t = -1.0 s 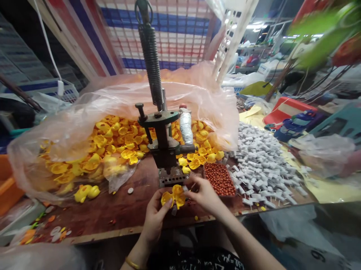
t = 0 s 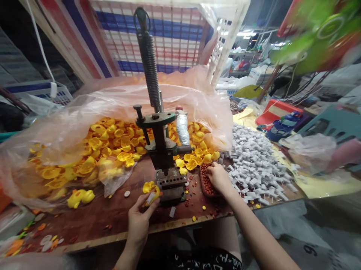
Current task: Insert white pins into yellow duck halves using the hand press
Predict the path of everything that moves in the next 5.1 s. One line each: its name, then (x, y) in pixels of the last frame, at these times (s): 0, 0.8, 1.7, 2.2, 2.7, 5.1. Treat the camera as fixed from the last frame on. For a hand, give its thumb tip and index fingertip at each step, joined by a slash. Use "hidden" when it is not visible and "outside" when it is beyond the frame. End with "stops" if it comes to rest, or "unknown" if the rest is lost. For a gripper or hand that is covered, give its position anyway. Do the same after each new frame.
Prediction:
press lever with red knob and wrapped handle: (182, 127) (182, 127) (209, 141) (202, 130) (182, 131) (182, 131)
yellow duck shell: (151, 192) (159, 185) (169, 178) (168, 176) (161, 180) outside
white gearbox with pin: (150, 198) (156, 189) (168, 181) (167, 179) (158, 181) outside
left hand: (157, 197)/(153, 190) (158, 190)/(158, 188) (167, 183)/(168, 180) (167, 182)/(167, 178) (154, 184)/(158, 181) unknown
right hand: (211, 171)/(208, 173) (161, 193)/(160, 195) (197, 118)/(181, 123) (211, 106)/(191, 111) (200, 142)/(201, 139) (178, 219)/(167, 211)

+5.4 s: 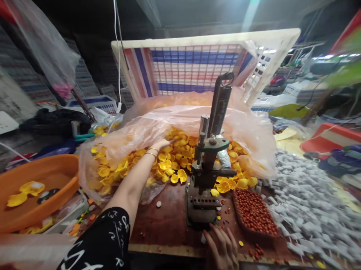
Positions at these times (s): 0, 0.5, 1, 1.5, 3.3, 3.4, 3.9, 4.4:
white gearbox with pin: hidden hidden hidden hidden hidden hidden (290, 179) (214, 231)
right hand: (213, 246)/(203, 231) (215, 243)/(206, 230) (214, 246)/(206, 238) (299, 200)/(292, 196) (255, 156)/(256, 157) (258, 162)/(258, 162) (288, 181)/(285, 176) (215, 232)/(214, 225)

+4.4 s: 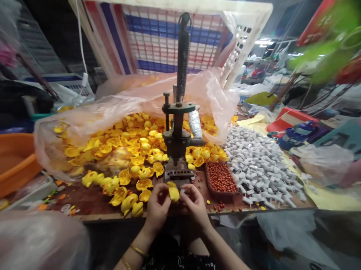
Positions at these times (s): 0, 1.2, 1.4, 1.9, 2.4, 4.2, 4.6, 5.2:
press lever with red knob and wrapped handle: (195, 123) (195, 123) (195, 123) (195, 123) (195, 123) (197, 112) (195, 122) (195, 122)
yellow duck shell: (173, 193) (180, 210) (179, 187) (169, 176) (172, 174) (170, 164) hidden hidden
white gearbox with pin: (182, 193) (183, 196) (183, 197) (166, 179) (170, 177) hidden hidden hidden
left hand: (169, 191)/(168, 188) (181, 217)/(178, 229) (171, 200)/(171, 184) (168, 181)/(165, 179) (169, 176)/(169, 173) (168, 163)/(170, 164) (151, 183)/(151, 175) (147, 191)/(145, 182)
right hand: (182, 192)/(183, 189) (180, 212)/(175, 202) (180, 192)/(186, 189) (214, 172)/(212, 174) (185, 180)/(180, 180) (208, 83)/(199, 86) (240, 164)/(239, 163) (236, 163)/(236, 162)

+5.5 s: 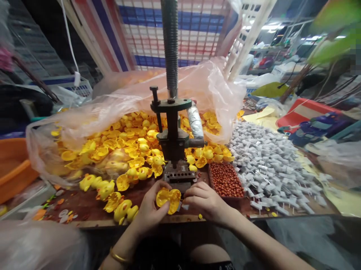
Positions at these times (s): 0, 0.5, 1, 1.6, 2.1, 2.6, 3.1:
yellow duck shell: (169, 200) (171, 198) (163, 186) (170, 181) (169, 171) (163, 170) (164, 181)
white gearbox with pin: (185, 205) (170, 197) (159, 190) (166, 185) (166, 173) (161, 174) (162, 186)
left hand: (170, 200)/(171, 191) (172, 197)/(172, 186) (165, 196)/(161, 188) (169, 188)/(168, 182) (171, 178)/(170, 173) (166, 176)/(165, 171) (162, 188)/(164, 182)
right hand: (189, 203)/(181, 204) (182, 211)/(174, 209) (215, 177)/(212, 181) (181, 190)/(174, 192) (176, 177)/(174, 179) (188, 185)/(185, 185) (175, 190)/(176, 187)

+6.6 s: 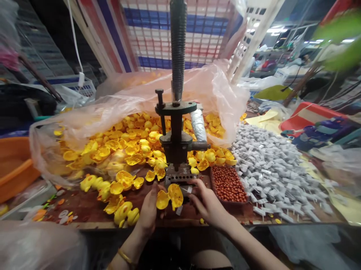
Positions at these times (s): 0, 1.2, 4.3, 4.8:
yellow duck shell: (170, 197) (178, 187) hidden hidden
yellow duck shell: hidden hidden (151, 178) (171, 193)
white gearbox with pin: (188, 190) (177, 195) hidden hidden
white gearbox with pin: hidden hidden (247, 162) (225, 172)
left hand: (158, 183)/(166, 194) (177, 199)/(175, 189) (155, 179)/(149, 170) (173, 188)/(173, 179)
right hand: (190, 195)/(185, 187) (201, 190)/(194, 186) (246, 161)/(246, 158) (188, 204)/(179, 205)

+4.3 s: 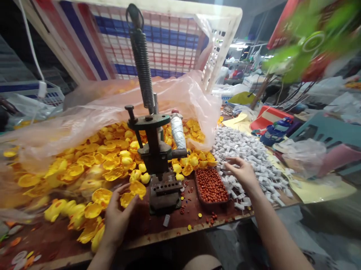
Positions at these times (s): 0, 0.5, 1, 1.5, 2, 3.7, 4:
yellow duck shell: (133, 194) (155, 207) (157, 213) (160, 198) (142, 198) hidden hidden
white gearbox with pin: (226, 164) (207, 176) (185, 191) (156, 209) (136, 204) hidden hidden
left hand: (138, 194)/(132, 185) (156, 202)/(157, 192) (159, 200)/(163, 191) (160, 212)/(159, 202) (140, 205)/(142, 199) unknown
right hand: (224, 163)/(225, 160) (173, 216)/(164, 219) (165, 230)/(158, 228) (191, 203)/(183, 187) (203, 186)/(200, 189) (195, 125)/(192, 127) (228, 165)/(222, 163)

